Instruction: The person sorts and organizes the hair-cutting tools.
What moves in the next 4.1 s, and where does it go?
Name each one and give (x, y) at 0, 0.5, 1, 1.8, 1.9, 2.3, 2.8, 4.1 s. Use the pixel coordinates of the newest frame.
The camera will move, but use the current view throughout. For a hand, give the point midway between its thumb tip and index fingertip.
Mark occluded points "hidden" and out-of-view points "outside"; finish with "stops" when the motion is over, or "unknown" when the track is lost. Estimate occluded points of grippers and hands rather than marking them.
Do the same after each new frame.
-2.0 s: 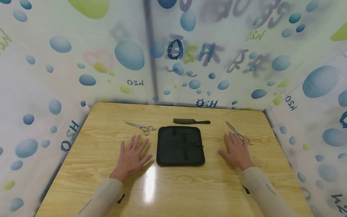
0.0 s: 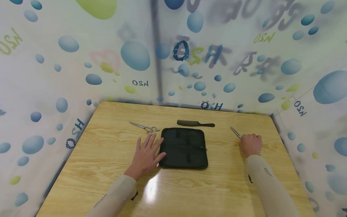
silver thinning scissors: (241, 137) (240, 139) (238, 139) (223, 137) (220, 137) (216, 137) (210, 136) (190, 139)
left hand: (161, 146) (160, 146) (158, 145) (159, 146) (159, 146) (159, 147) (160, 148) (179, 148)
right hand: (242, 143) (241, 144) (239, 144) (223, 141) (220, 141) (215, 143) (208, 141) (186, 139)

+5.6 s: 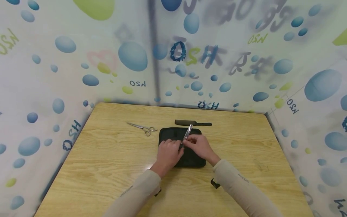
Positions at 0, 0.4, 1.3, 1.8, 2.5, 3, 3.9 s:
silver thinning scissors: (184, 139) (175, 138) (158, 137) (158, 138) (160, 136) (162, 134) (168, 133)
left hand: (178, 146) (169, 143) (150, 140) (151, 139) (154, 136) (156, 136) (162, 135)
right hand: (180, 142) (187, 143) (196, 148) (196, 149) unknown

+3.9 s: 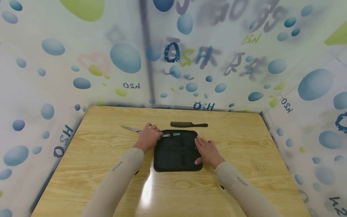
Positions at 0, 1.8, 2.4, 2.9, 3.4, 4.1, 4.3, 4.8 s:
silver thinning scissors: (164, 136) (167, 136) (168, 136) (169, 136) (172, 136) (175, 136) stops
left hand: (157, 137) (153, 137) (154, 137) (156, 138) (159, 138) (163, 137) stops

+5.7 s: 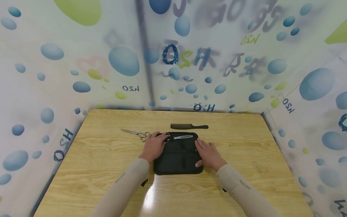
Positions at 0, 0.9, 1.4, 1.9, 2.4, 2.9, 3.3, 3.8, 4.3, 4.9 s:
silver pointed cutting scissors: (137, 133) (137, 133) (137, 134) (137, 135) (136, 137) (136, 137) (135, 138) (136, 139) (136, 140) (147, 139)
left hand: (164, 139) (142, 134) (134, 134) (134, 135) (133, 137) (132, 138) (130, 139) (132, 141) (130, 142) (141, 139)
right hand: (192, 154) (192, 150) (195, 146) stops

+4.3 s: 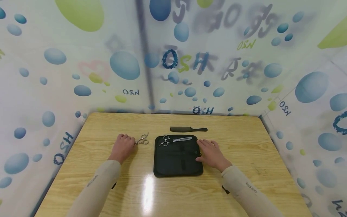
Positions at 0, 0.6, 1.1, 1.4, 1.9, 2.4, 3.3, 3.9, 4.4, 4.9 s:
silver pointed cutting scissors: (136, 143) (147, 141) (161, 143) (168, 145) (177, 150) (182, 152) (189, 148) (198, 145) (201, 146) (200, 147)
left hand: (130, 145) (141, 141) (155, 143) (162, 145) (172, 149) (176, 150) (158, 149) (152, 158) (153, 161) (153, 161)

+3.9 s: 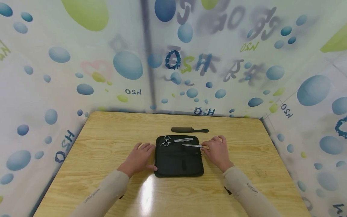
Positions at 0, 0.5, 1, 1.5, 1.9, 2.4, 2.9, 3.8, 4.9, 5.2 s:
silver pointed cutting scissors: (200, 146) (202, 147) (202, 148) (196, 147) (194, 147) (191, 147) (188, 147) (186, 147) (184, 148) (181, 148)
right hand: (199, 147) (201, 148) (199, 148) (196, 147) (194, 147) (191, 147) (188, 147) (186, 147) (189, 149) (186, 149)

